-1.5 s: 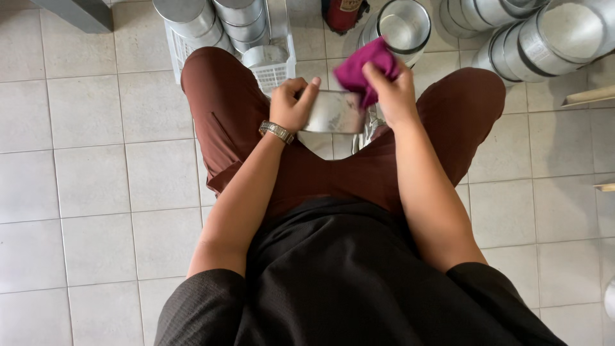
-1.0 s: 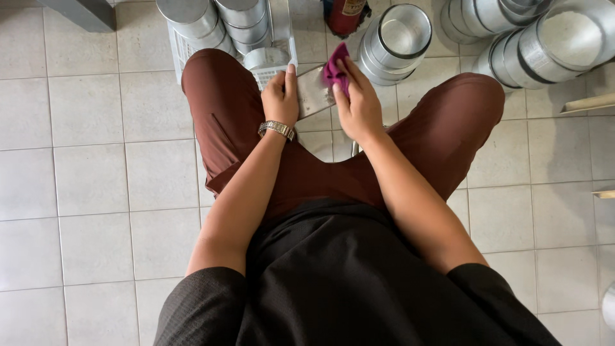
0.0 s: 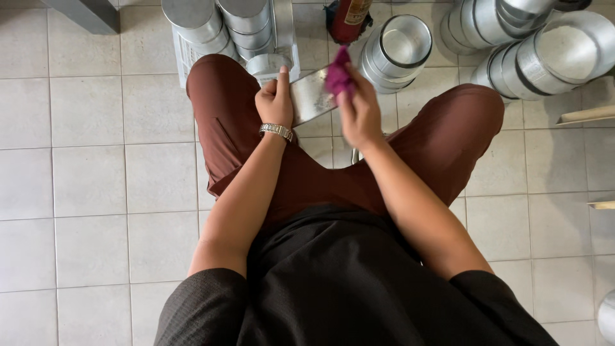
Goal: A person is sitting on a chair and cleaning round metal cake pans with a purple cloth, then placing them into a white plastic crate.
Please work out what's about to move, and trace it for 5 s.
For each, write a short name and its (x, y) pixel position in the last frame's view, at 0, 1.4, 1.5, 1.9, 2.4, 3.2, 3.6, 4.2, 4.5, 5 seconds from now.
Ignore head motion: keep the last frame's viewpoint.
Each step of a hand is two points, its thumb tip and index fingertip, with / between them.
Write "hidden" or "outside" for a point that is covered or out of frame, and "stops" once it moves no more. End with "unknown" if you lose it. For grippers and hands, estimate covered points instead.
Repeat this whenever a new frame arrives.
purple cloth: (339, 74) (366, 68) (365, 75) (366, 71) (342, 77) (317, 85) (337, 74) (344, 128) (355, 126) (359, 68)
deep round metal cake pan: (313, 95) (323, 102) (331, 106) (332, 111) (319, 98) (314, 91) (315, 99) (321, 82) (334, 75) (325, 97)
left hand: (286, 75)/(276, 107) (274, 68)/(284, 77) (278, 73)/(291, 84) (315, 87)/(303, 113) (299, 78)/(294, 108) (290, 74)/(288, 105) (297, 78)/(293, 109) (275, 67)/(285, 68) (274, 70)/(297, 71) (309, 81)/(299, 107)
right hand: (344, 95)/(340, 76) (373, 81)/(363, 81) (370, 80)/(363, 86) (375, 74)/(367, 82) (345, 90)/(345, 75) (311, 119)/(300, 98) (340, 96)/(339, 78) (355, 95)/(344, 98) (362, 87)/(354, 88) (370, 74)/(364, 73)

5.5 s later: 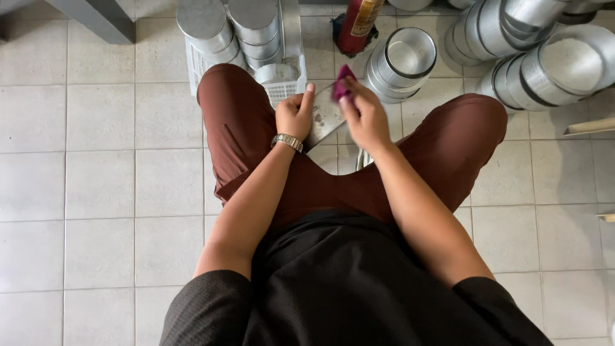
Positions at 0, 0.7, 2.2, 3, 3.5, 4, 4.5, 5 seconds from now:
purple cloth: (343, 85) (343, 82) (318, 106) (346, 98) (334, 96) (366, 101) (364, 104) (371, 144)
deep round metal cake pan: (327, 115) (322, 95) (325, 126) (327, 115) (323, 122) (336, 114) (336, 116) (337, 102)
left hand: (314, 91)/(308, 122) (278, 72)/(294, 92) (313, 89)/(319, 121) (308, 90)/(308, 120) (308, 89)/(309, 120) (310, 94)/(313, 119) (315, 96)/(312, 122) (292, 89)/(305, 94)
right hand: (344, 103)/(340, 97) (339, 110)/(341, 87) (317, 126)/(314, 109) (357, 93)/(349, 86) (332, 120)/(329, 99) (374, 96)/(361, 99) (358, 92)/(351, 97) (368, 105)/(358, 104)

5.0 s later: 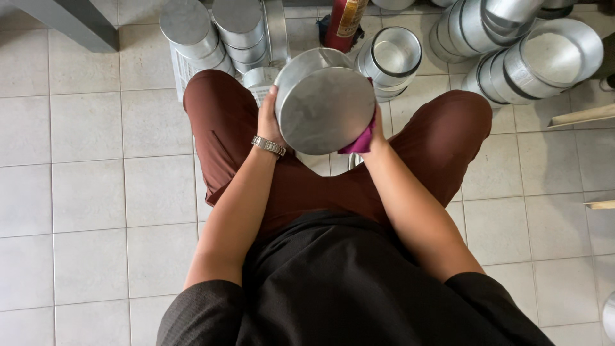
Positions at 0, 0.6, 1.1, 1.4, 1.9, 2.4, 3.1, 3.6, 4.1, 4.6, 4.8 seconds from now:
purple cloth: (360, 142) (321, 115) (342, 101) (309, 118) (324, 93) (317, 89) (337, 87) (377, 91) (382, 84) (345, 96) (327, 107)
deep round metal cake pan: (325, 102) (320, 127) (317, 116) (313, 112) (307, 102) (305, 107) (310, 108) (327, 95) (331, 109) stops
left hand: (279, 90)/(292, 95) (315, 101)/(304, 119) (294, 91)/(288, 118) (288, 90)/(285, 116) (277, 85)/(278, 114) (282, 86)/(280, 114) (285, 88)/(280, 116) (275, 83)/(289, 91) (296, 87)/(297, 106) (296, 89)/(293, 107) (284, 89)/(296, 108)
right hand: (356, 104)/(345, 103) (311, 124)/(318, 104) (342, 98)/(346, 74) (305, 126)/(301, 96) (307, 128)/(299, 110) (300, 129)/(295, 107) (337, 95)/(337, 72) (370, 85)/(357, 90) (401, 82)/(382, 84) (319, 112)/(332, 78) (300, 149)/(288, 122)

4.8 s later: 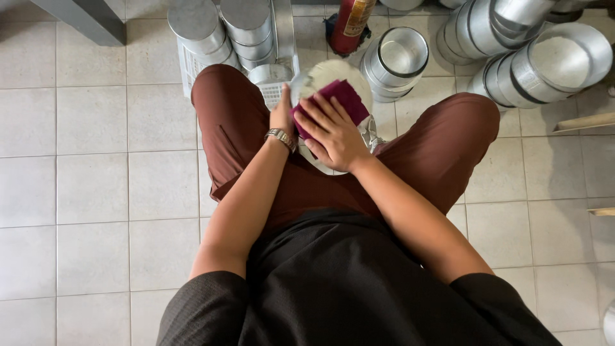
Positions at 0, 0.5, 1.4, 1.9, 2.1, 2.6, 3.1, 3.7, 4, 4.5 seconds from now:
purple cloth: (334, 106) (336, 103) (396, 99) (370, 114) (366, 112) (366, 110) (368, 109) (346, 92) (359, 86) (396, 79)
deep round metal cake pan: (333, 111) (323, 93) (341, 101) (342, 87) (335, 88) (339, 86) (342, 85) (326, 105) (331, 96) (356, 53)
left hand: (291, 87)/(302, 106) (283, 85)/(290, 100) (291, 71)/(301, 83) (432, 168)/(424, 170) (448, 184)/(435, 187) (444, 206)/(444, 226) (447, 216)/(401, 226) (331, 99)/(313, 93) (337, 95)/(320, 96) (366, 86)/(355, 94)
right hand: (306, 147)/(294, 119) (309, 140)/(300, 114) (390, 83)/(372, 84) (391, 80)/(375, 86) (383, 79)/(367, 84) (385, 80)/(368, 83) (390, 79)/(371, 77) (351, 91)/(343, 84) (377, 77)/(355, 75) (396, 77)/(396, 68)

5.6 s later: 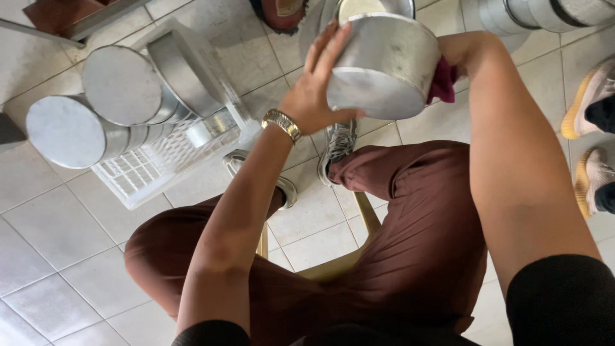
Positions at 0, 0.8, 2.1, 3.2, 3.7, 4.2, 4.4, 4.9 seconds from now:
purple cloth: (442, 82) (430, 44) (419, 50) hidden (219, 145) (250, 100) (283, 78) (233, 276)
deep round metal cake pan: (382, 67) (388, 27) (387, 31) (369, 36) stops
shallow round metal cake pan: (184, 75) (184, 75) (184, 75) (184, 75) (184, 75) (192, 83) (186, 91) (223, 125)
left hand: (368, 123)/(345, 31) (384, 5)/(337, 3) (377, 6)/(347, 5) (266, 165)/(255, 155) (205, 153)/(195, 132) (210, 112)/(201, 122) (193, 107)/(186, 128) (149, 210)/(182, 164)
right hand: (438, 85)/(426, 98) (448, 28)/(442, 22) (433, 34)/(438, 33) unknown

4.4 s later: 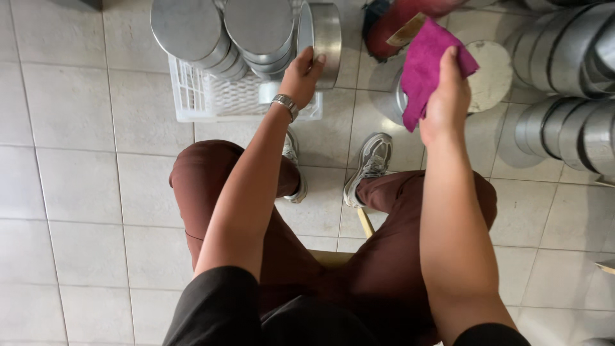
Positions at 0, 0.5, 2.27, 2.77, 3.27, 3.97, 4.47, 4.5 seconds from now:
purple cloth: (430, 69) (401, 163) (409, 154) (411, 153) (406, 156) (385, 153) (434, 132) (434, 133)
shallow round metal cake pan: (320, 45) (389, 75) (397, 142) (392, 144) (391, 145) (371, 129) (379, 139) (380, 139)
left hand: (324, 58)/(308, 71) (339, 89)/(351, 80) (392, 158)/(394, 155) (396, 158)/(395, 159) (392, 159)/(395, 156) (359, 144)/(366, 131) (361, 169)/(372, 168) (363, 167)/(374, 168)
right hand: (450, 55)/(437, 53) (382, 197)/(405, 144) unknown

